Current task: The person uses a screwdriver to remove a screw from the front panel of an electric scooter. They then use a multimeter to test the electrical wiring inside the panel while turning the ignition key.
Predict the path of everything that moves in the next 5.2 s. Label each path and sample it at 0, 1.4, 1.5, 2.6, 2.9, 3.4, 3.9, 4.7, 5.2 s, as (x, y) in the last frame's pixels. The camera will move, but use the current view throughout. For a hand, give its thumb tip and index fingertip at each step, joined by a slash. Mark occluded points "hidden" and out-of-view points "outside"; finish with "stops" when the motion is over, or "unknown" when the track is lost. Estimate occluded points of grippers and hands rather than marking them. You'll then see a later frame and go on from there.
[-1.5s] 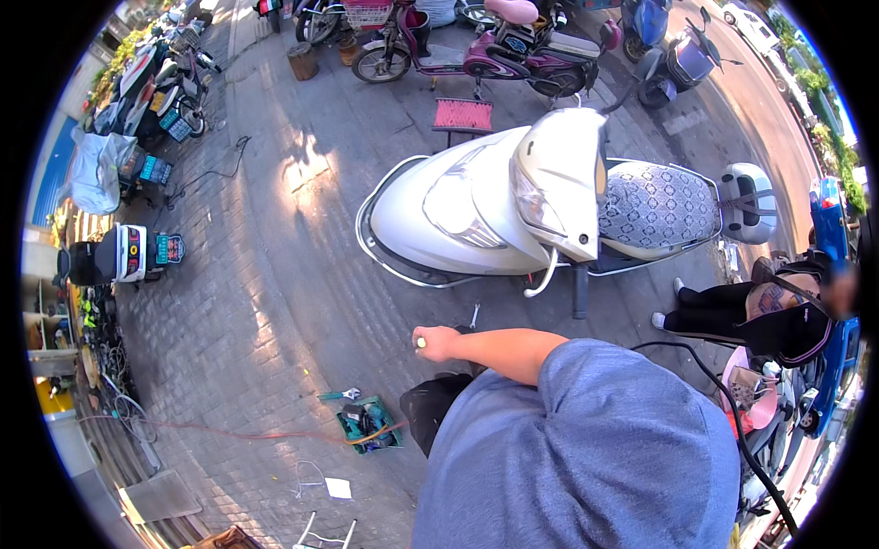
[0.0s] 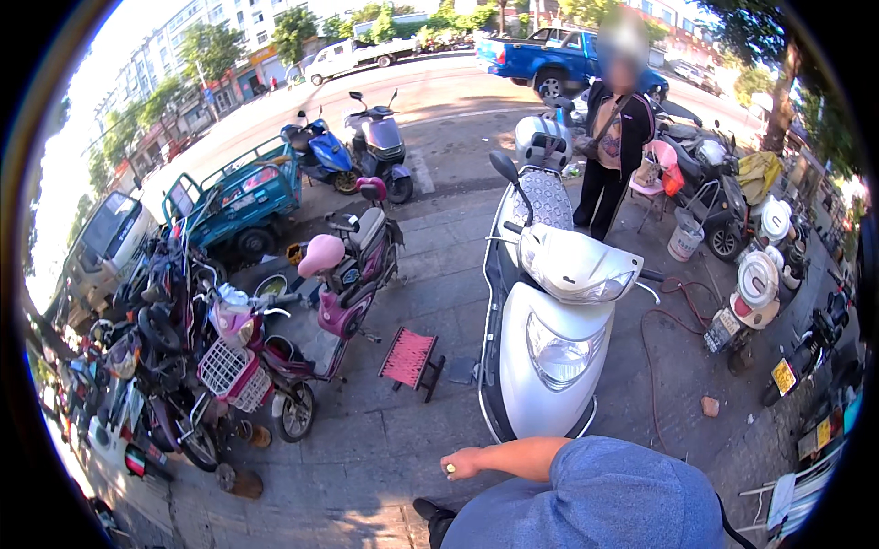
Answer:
yellow-handled screwdriver: (450, 469) (451, 337) (457, 337) (541, 332) (540, 339) (545, 338) hidden hidden hidden
scooter handlebar assembly: (577, 264) (577, 264) (577, 264) (577, 264) (578, 268) (586, 280) (588, 257) stops
left hand: (416, 535)/(419, 539) (363, 309)/(366, 315) (370, 310)/(373, 316) (492, 226)/(492, 227) (518, 237)/(522, 238) (522, 263)/(518, 270) (541, 279)/(532, 283) (514, 256)/(512, 270) (492, 252)/(492, 263)
right hand: (452, 480)/(449, 471) (438, 330)/(441, 335) (445, 329)/(448, 335) (530, 330)/(569, 329) (524, 337)/(566, 336) (525, 330)/(569, 339) (541, 341)/(561, 343) (543, 334)/(561, 335) (536, 326)/(560, 331)

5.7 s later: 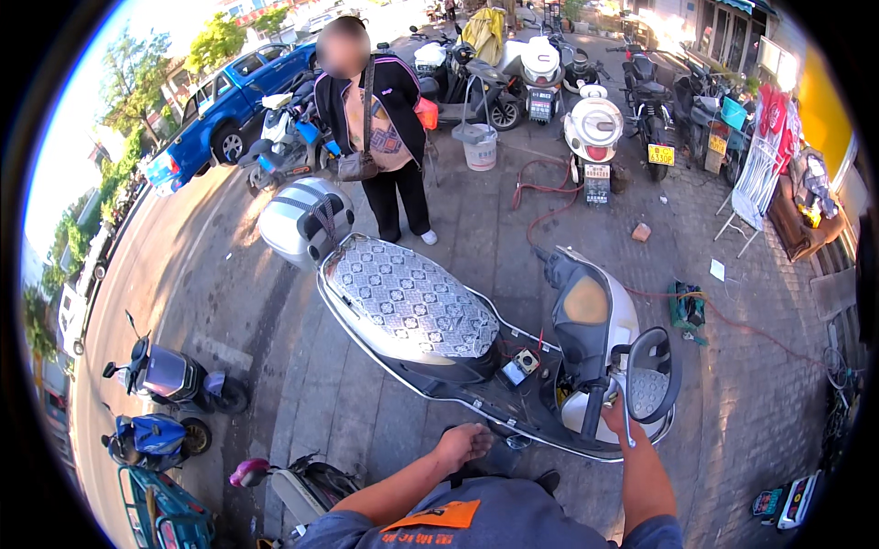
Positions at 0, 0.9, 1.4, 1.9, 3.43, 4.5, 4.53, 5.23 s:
yellow-handled screwdriver: hidden hidden hidden (536, 467) (487, 440) (473, 407) (473, 406) (481, 442)
folding stool with pink woven seat: hidden hidden hidden (472, 458) (456, 484) (464, 471) stops
left hand: (479, 426)/(489, 431) (473, 425)/(483, 430) (471, 430)/(483, 435) (512, 474)/(515, 456) (477, 439)/(479, 441) (485, 411)/(480, 411) (484, 409)/(479, 409) (475, 442)/(479, 435)
right hand: (594, 408)/(611, 381) (596, 408)/(614, 382) (602, 408)/(621, 384) (529, 468)/(537, 459) (444, 495)/(444, 496) (485, 465)/(491, 463) (488, 463)/(494, 460) (514, 431)/(520, 430)

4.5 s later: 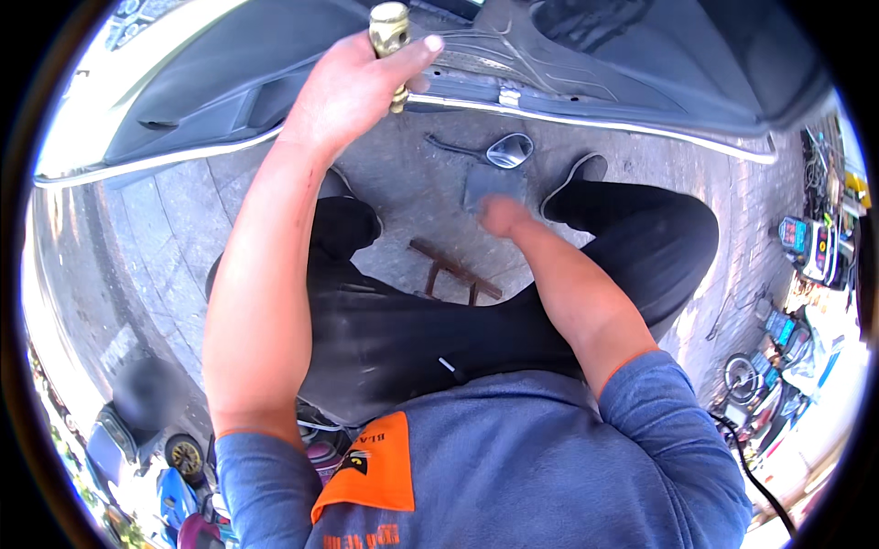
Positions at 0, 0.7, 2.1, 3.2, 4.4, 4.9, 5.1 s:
yellow-handled screwdriver: (393, 63) (488, 175) (525, 76) (505, 89) (489, 83) (490, 80) (485, 77)
left hand: (448, 48)/(420, 71) (468, 185)/(464, 156) (563, 90)/(540, 105) (536, 61)/(556, 85) (517, 41)/(510, 55) stops
right hand: (477, 219)/(482, 209) (484, 140)/(491, 136) (512, 188)/(508, 185) (546, 106)/(550, 106) unknown

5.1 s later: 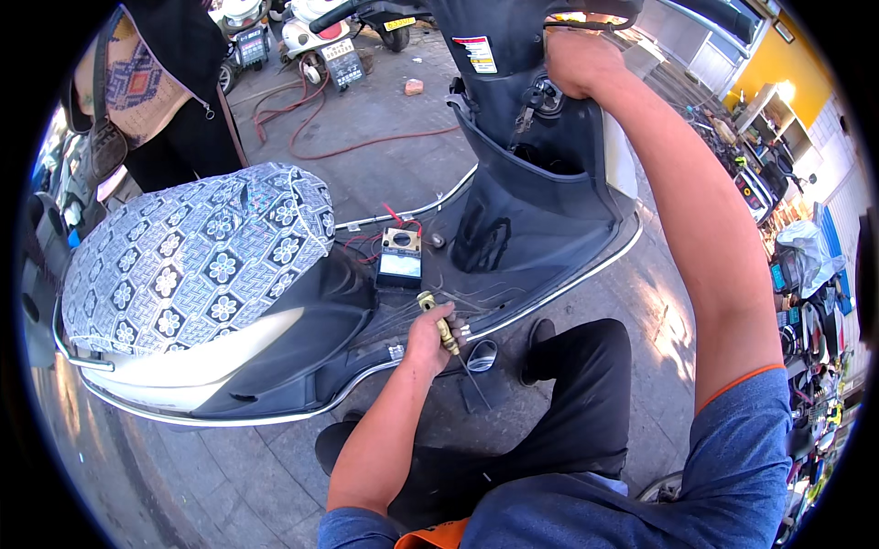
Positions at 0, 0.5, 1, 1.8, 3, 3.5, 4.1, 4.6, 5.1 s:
yellow-handled screwdriver: (445, 334) (441, 331) (438, 334) (442, 318) (407, 344) (431, 326) (424, 315) (439, 320) (436, 321)
left hand: (448, 302)/(450, 314) (447, 302)/(451, 312) (458, 328)/(458, 337) (459, 302)/(460, 313) (421, 318)/(425, 324) (441, 301)/(444, 298) (420, 280)/(436, 283) (425, 286)/(441, 286) (396, 273)/(406, 276)
right hand: (564, 64)/(567, 60) (577, 173)/(582, 165) (463, 327)/(468, 314) (524, 324)/(524, 292) (596, 131)/(605, 77) (550, 255)/(557, 206) (445, 336)/(446, 311) (456, 340)/(461, 309) (460, 344)/(470, 331)

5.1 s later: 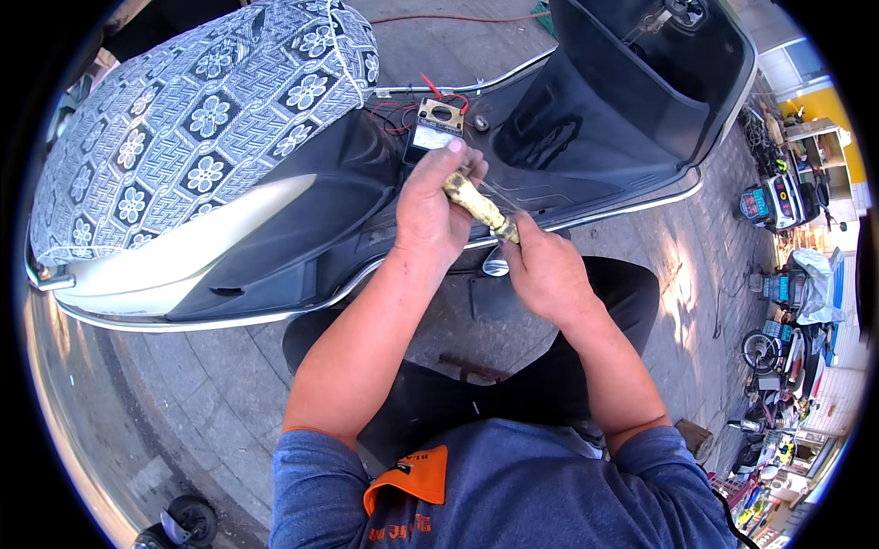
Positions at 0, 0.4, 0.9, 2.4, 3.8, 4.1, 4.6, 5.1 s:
yellow-handled screwdriver: (488, 213) (513, 185) (558, 165) (520, 221) (502, 204) (505, 200) (512, 201) (534, 170)
left hand: (451, 143)/(461, 150) (459, 140)/(495, 136) (484, 158)/(491, 170) (474, 166)/(481, 171) (470, 166)/(472, 176) (474, 159)/(478, 169) (494, 175)/(493, 177) (407, 111)/(454, 133)
right hand: (508, 247)/(521, 233) (507, 218)/(513, 194) (555, 187)/(559, 179) (532, 232)/(523, 210) (521, 235)/(510, 208) (524, 229)/(516, 202) (526, 228)/(520, 204) (537, 166)/(533, 157)

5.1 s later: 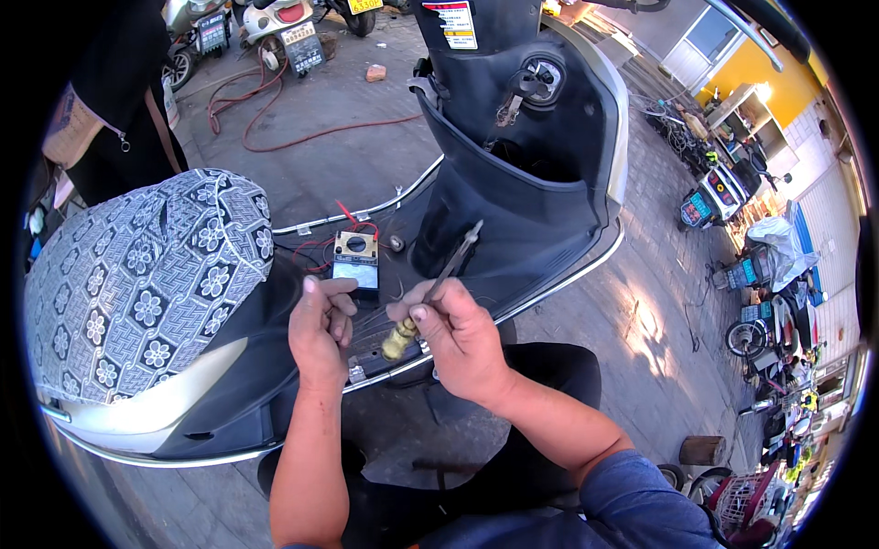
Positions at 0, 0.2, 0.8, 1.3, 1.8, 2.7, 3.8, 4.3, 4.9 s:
yellow-handled screwdriver: (416, 316) (398, 273) (394, 192) (404, 180) (417, 171) (428, 190) (443, 196) (445, 187) (438, 189)
left hand: (303, 277)/(350, 284) (292, 275)/(337, 281) (303, 282)/(350, 294) (305, 280)/(352, 293) (308, 264)/(359, 288) (347, 249)/(342, 191) (355, 244)/(364, 275) (365, 247)/(358, 258) (367, 261)/(346, 237)
right hand: (418, 311)/(412, 304) (426, 251)/(420, 239) (474, 144)/(448, 144) (493, 137)/(467, 130) (505, 134)/(479, 126) (516, 140)/(487, 135) (548, 145)/(517, 125) (545, 137)/(512, 122) (545, 139)/(508, 126)

